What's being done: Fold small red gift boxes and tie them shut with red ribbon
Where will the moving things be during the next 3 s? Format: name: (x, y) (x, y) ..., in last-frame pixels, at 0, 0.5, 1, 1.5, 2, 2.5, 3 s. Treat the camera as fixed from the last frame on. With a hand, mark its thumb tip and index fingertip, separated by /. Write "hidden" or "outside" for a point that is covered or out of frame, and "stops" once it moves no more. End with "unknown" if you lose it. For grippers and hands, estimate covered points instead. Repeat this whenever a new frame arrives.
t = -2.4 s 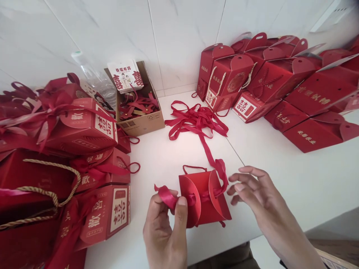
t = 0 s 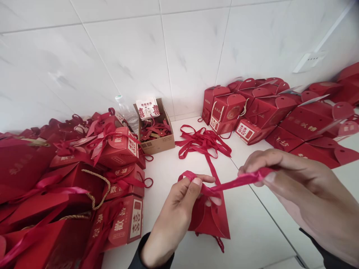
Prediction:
red satin ribbon: (219, 188) (208, 189) (218, 206) (214, 211) (206, 203) (206, 204) (208, 207)
left hand: (201, 177)/(212, 181) (201, 191)/(215, 195) (197, 196)/(212, 192) (199, 198)/(211, 197) (172, 201)/(178, 213) (187, 205)/(191, 197) (179, 208)/(187, 207)
right hand: (253, 171)/(247, 181) (212, 184)/(200, 184) (212, 185)/(217, 194) (208, 189)/(210, 199) (241, 192)/(249, 209) (228, 204)/(228, 207) (236, 203)/(239, 212)

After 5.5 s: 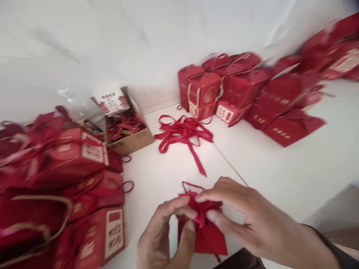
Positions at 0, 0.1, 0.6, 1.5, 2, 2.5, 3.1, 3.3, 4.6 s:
small red gift box with red cord handles: (204, 226) (199, 227) (197, 230) (199, 225) (196, 220) (198, 222) (199, 230) (200, 231) (206, 236)
red satin ribbon: (202, 213) (197, 218) (198, 216) (197, 209) (197, 211) (196, 199) (197, 210) (199, 221) (202, 214)
left hand: (189, 216)/(183, 202) (189, 215)/(184, 202) (186, 220)/(186, 202) (195, 216)/(198, 213) (185, 218)/(197, 220) (190, 212)/(195, 194) (189, 210)/(197, 202) (207, 223)/(214, 212) (208, 212)/(201, 198)
right hand: (206, 213)/(196, 209) (206, 212)/(203, 216) (206, 210)/(206, 217) (215, 206)/(206, 203) (219, 210)/(212, 213) (212, 214)/(208, 218) (207, 214)/(203, 216) (204, 218)/(197, 218) (209, 205)/(204, 206)

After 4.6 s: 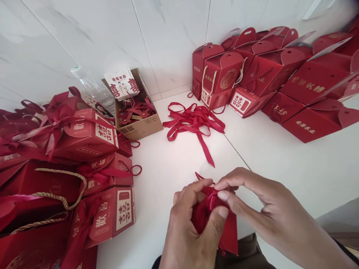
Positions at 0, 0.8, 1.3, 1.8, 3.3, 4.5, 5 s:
small red gift box with red cord handles: (217, 220) (212, 221) (207, 219) (210, 222) (207, 215) (203, 211) (202, 209)
red satin ribbon: (213, 199) (210, 202) (204, 205) stops
left hand: (221, 198)/(212, 184) (206, 190)/(216, 190) (213, 210)/(216, 195) (200, 213)/(210, 194) (192, 209)/(196, 215) (176, 210)/(182, 213) (165, 218)/(167, 200)
right hand: (222, 191)/(217, 192) (220, 207)/(218, 203) (222, 218)/(215, 214) (218, 204)/(204, 187) (217, 207)/(216, 205) (227, 192)/(224, 197) (269, 152)/(264, 155)

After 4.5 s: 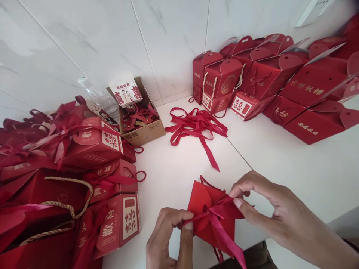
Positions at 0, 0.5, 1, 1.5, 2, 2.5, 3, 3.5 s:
small red gift box with red cord handles: (212, 217) (211, 216) (216, 221) (216, 223) (215, 224) (215, 223) (216, 226) (214, 224)
red satin ribbon: (213, 212) (214, 212) (214, 212) (219, 221) (218, 225) (216, 222) (216, 225) (215, 221)
left hand: (184, 216)/(190, 219) (174, 225)/(174, 207) (204, 238)/(199, 215) (197, 238)/(202, 243) (196, 236)/(193, 227) (208, 234)/(198, 208) (207, 233)/(210, 238) (211, 247)/(213, 256)
right hand: (235, 197)/(232, 202) (274, 155)/(269, 158) (269, 168)/(259, 165) (230, 219)/(233, 212) (243, 235)/(249, 245) (225, 193)/(222, 199) (209, 204)/(203, 207) (209, 193)/(210, 199)

